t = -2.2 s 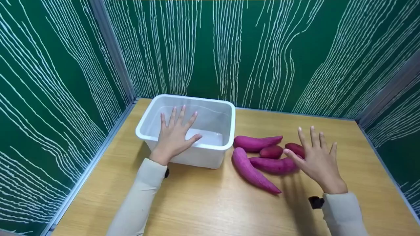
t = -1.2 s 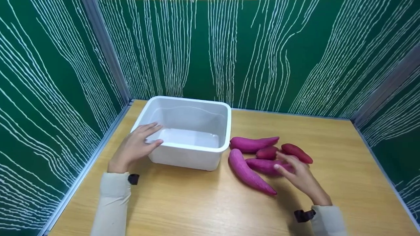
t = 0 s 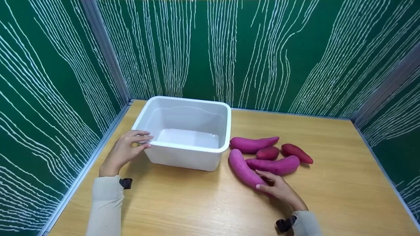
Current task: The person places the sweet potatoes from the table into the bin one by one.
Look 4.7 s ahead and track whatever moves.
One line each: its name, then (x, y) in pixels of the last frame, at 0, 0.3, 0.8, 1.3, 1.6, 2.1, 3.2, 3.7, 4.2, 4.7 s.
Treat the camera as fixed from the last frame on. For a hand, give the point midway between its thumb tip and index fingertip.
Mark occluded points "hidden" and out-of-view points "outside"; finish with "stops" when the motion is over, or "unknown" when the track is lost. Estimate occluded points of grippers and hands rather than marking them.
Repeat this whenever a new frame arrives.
large curved light purple sweet potato: (247, 174) (247, 174) (247, 174) (247, 174) (247, 174) (248, 173) (253, 166) (256, 158) (258, 148) (256, 139)
right hand: (264, 176) (263, 176) (263, 177) (264, 177) (264, 177) (264, 176) (273, 168) (278, 162) (281, 154) (278, 144)

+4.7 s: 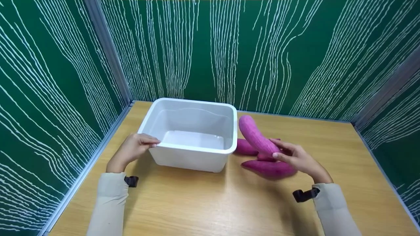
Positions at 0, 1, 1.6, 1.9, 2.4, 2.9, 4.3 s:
large curved light purple sweet potato: (257, 140) (245, 127) (233, 119) (227, 120) (218, 117) (212, 116) (205, 119)
right hand: (279, 146) (267, 133) (255, 124) (249, 124) (241, 122) (233, 120) (223, 121)

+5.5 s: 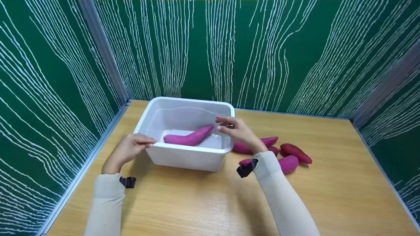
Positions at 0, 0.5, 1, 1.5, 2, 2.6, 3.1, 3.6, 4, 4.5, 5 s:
long speckled magenta sweet potato: (283, 165) (283, 165) (283, 165) (283, 165) (283, 165) (283, 165) (283, 165) (283, 165) (264, 163) stops
right hand: (224, 122) (231, 121) (240, 122) (250, 128) (262, 137) (270, 149) (277, 157) (285, 162) stops

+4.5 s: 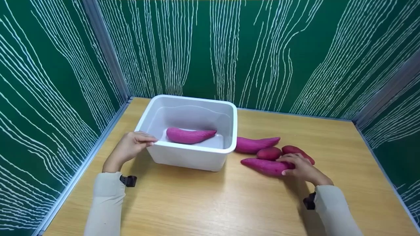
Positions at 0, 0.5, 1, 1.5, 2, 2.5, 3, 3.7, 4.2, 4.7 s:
long speckled magenta sweet potato: (270, 167) (270, 167) (270, 167) (267, 169) (266, 169) (265, 170) (265, 163) (269, 154) (271, 148) (272, 142)
right hand: (287, 166) (287, 166) (286, 167) (284, 168) (283, 168) (282, 169) (284, 163) (288, 154) (291, 147) (292, 141)

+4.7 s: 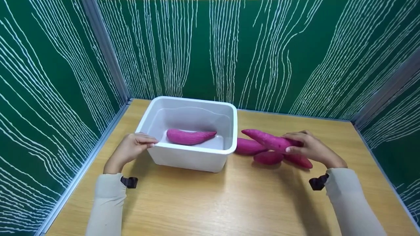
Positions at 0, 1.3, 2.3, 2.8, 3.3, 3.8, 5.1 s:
long speckled magenta sweet potato: (272, 142) (264, 130) (240, 121) (225, 116) (212, 116) (206, 115) (198, 147)
right hand: (292, 142) (284, 129) (259, 120) (244, 115) (232, 114) (225, 114) (222, 113)

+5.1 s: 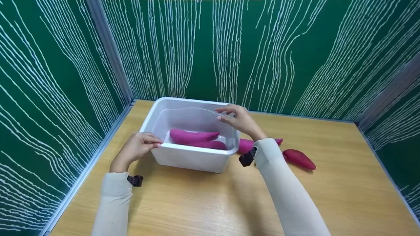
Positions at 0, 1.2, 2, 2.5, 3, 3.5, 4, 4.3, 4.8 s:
right hand: (225, 114) (234, 117) (257, 120) (275, 128) (289, 134) (302, 143) (307, 150) (309, 152) (310, 155)

